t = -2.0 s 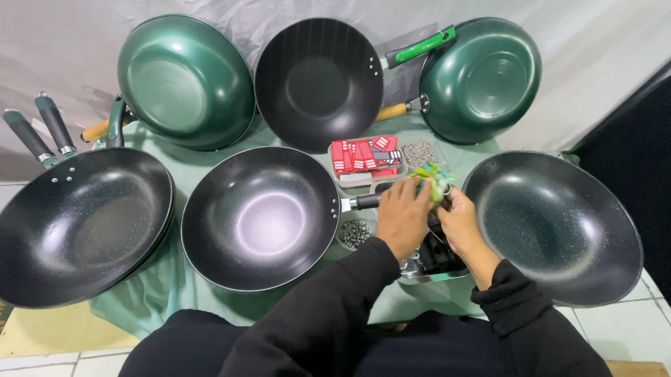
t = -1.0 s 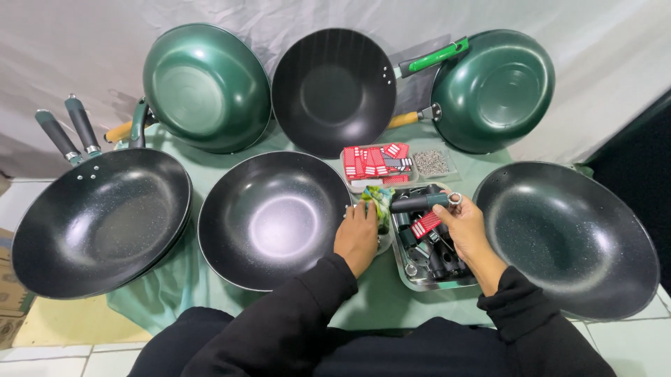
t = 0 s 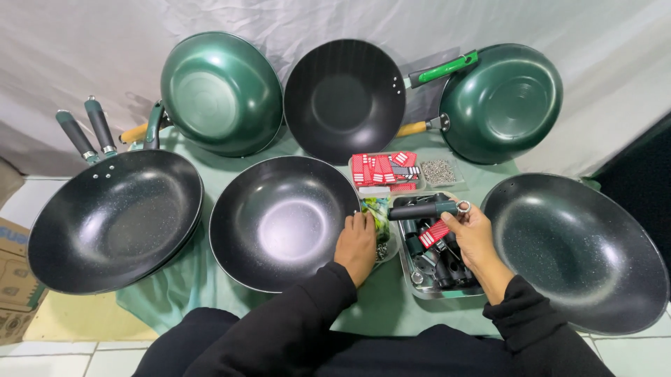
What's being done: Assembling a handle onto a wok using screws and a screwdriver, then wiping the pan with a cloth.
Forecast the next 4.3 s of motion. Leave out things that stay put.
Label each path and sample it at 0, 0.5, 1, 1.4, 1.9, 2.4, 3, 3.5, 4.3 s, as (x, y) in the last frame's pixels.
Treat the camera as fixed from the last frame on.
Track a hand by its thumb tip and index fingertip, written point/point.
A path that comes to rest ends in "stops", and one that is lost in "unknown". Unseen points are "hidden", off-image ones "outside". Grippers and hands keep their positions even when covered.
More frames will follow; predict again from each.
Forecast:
green wok with black and green handle: (287, 224) (288, 222) (289, 223) (291, 219) (299, 214) (294, 208) (317, 210) (312, 219) (321, 219)
green and yellow patterned cloth: (375, 221) (369, 253) (319, 298) (293, 301) (266, 233) (258, 121) (291, 114) (275, 175) (299, 195)
red and white label: (434, 234) (434, 232) (433, 230) (435, 225) (457, 211) (461, 205) hidden hidden hidden
left hand: (377, 231)/(368, 215) (356, 275)/(357, 244) (295, 302)/(304, 283) (274, 288)/(274, 280) (245, 236)/(258, 215) (249, 141)/(247, 113) (283, 130)/(278, 121) (270, 152)/(275, 161) (314, 207)/(311, 181)
right hand: (441, 216)/(451, 201) (446, 217)/(450, 206) (449, 215)/(453, 199) (451, 210)/(455, 194) (457, 193)/(468, 171) (469, 172)/(469, 173) (461, 178)/(458, 185) stops

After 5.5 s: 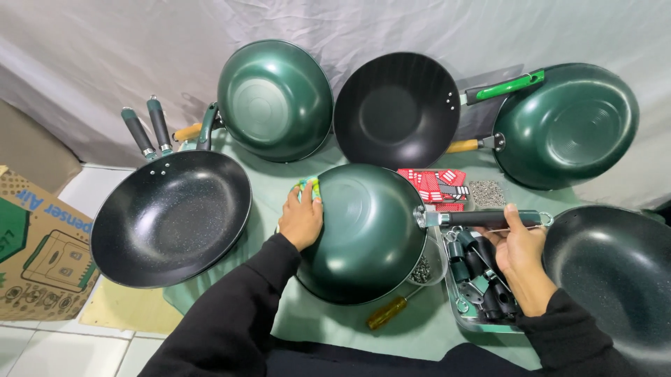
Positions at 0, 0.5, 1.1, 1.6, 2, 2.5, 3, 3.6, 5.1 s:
green and yellow patterned cloth: (306, 195) (318, 220) (355, 191) (316, 189) (311, 206) (358, 206) (379, 170) (342, 170) (340, 261)
left hand: (318, 200)/(311, 184) (350, 237)/(339, 207) (383, 215)/(386, 185) (338, 195)/(332, 174) (334, 217)/(317, 192) (382, 231)/(390, 201) (410, 185)/(412, 182) (359, 161)/(361, 160) (364, 282)/(340, 252)
right hand: (513, 205)/(516, 209) (515, 206)/(522, 215) (515, 207)/(521, 216) (515, 208)/(526, 217) (517, 206)/(529, 216) (510, 208)/(524, 210) (509, 203)/(518, 202) (509, 201)/(521, 198) (511, 200)/(529, 205)

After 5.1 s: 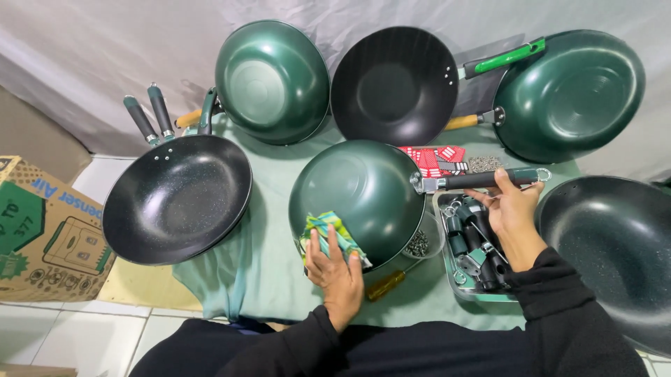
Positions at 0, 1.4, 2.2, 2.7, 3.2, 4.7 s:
green and yellow patterned cloth: (331, 239) (341, 152) (296, 205) (331, 221) (336, 181) (363, 152)
left hand: (356, 258)/(331, 229) (366, 143)/(370, 141) (294, 208)/(287, 195) (360, 239)/(351, 206) (362, 192)/(362, 165) (396, 162)/(400, 155)

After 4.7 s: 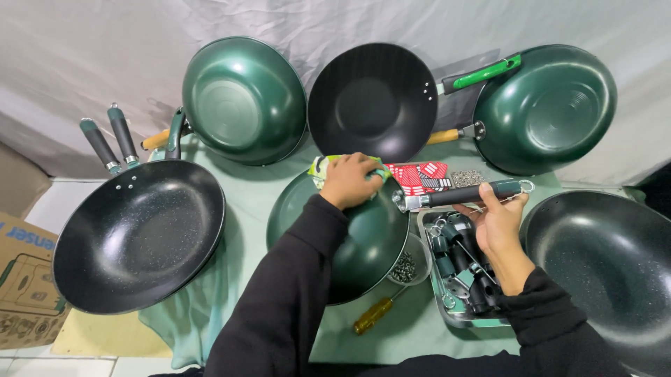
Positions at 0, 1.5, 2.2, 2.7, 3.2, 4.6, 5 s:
green and yellow patterned cloth: (344, 170) (291, 255) (336, 221) (281, 218) (295, 260) (329, 165) (313, 167)
left hand: (379, 179)/(382, 172) (304, 269)/(283, 246) (372, 231)/(368, 200) (292, 223)/(283, 204) (317, 276)/(292, 250) (370, 165)/(366, 164) (325, 161)/(323, 161)

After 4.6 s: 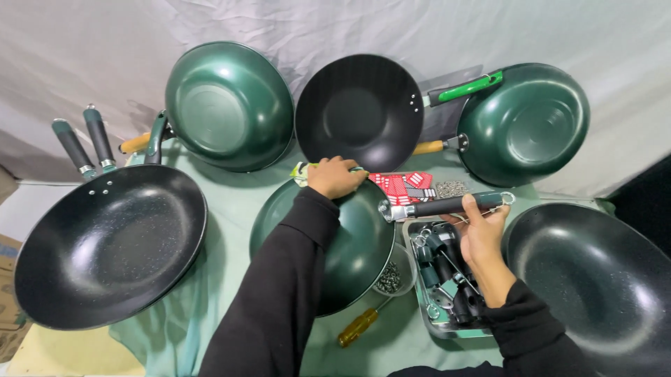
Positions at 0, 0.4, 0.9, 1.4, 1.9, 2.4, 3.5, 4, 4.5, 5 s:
green and yellow patterned cloth: (320, 173) (303, 174) (256, 220) (275, 283) (329, 271) (360, 207) (368, 200) (368, 205) (366, 231) (336, 179)
left hand: (361, 174)/(356, 172) (316, 168)/(313, 168) (255, 233)/(254, 216) (287, 296)/(265, 273) (366, 296)/(361, 261) (402, 238)/(398, 208) (404, 223)/(399, 196) (399, 227)/(398, 205) (392, 265)/(399, 237) (372, 195)/(373, 186)

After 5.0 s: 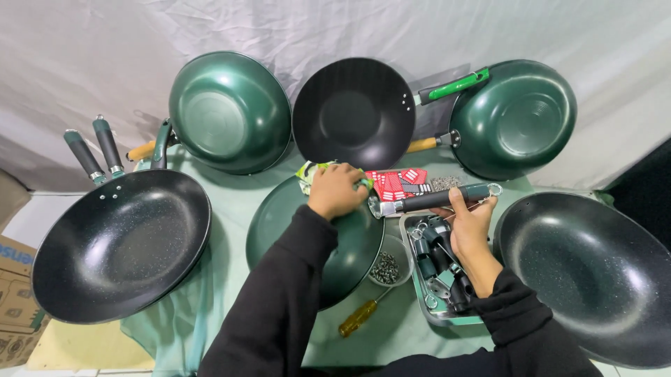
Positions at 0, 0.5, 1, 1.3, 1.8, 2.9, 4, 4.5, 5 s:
green and yellow patterned cloth: (327, 176) (297, 175) (267, 204) (250, 237) (284, 281) (267, 246) (361, 202) (397, 210) (453, 187)
left hand: (363, 189)/(364, 181) (316, 170)/(315, 166) (269, 205)/(266, 192) (252, 237)/(245, 223) (306, 292)/(275, 273) (286, 246)/(271, 226) (389, 212)/(393, 195) (420, 232)/(426, 202) (474, 207)/(496, 189)
right hand: (457, 189)/(477, 192) (456, 189)/(476, 193) (454, 186)/(475, 191) (455, 186)/(477, 191) (456, 189)/(472, 191) (457, 190)/(478, 194) (460, 193)/(478, 197) (459, 203)/(477, 197) (455, 214)/(476, 193)

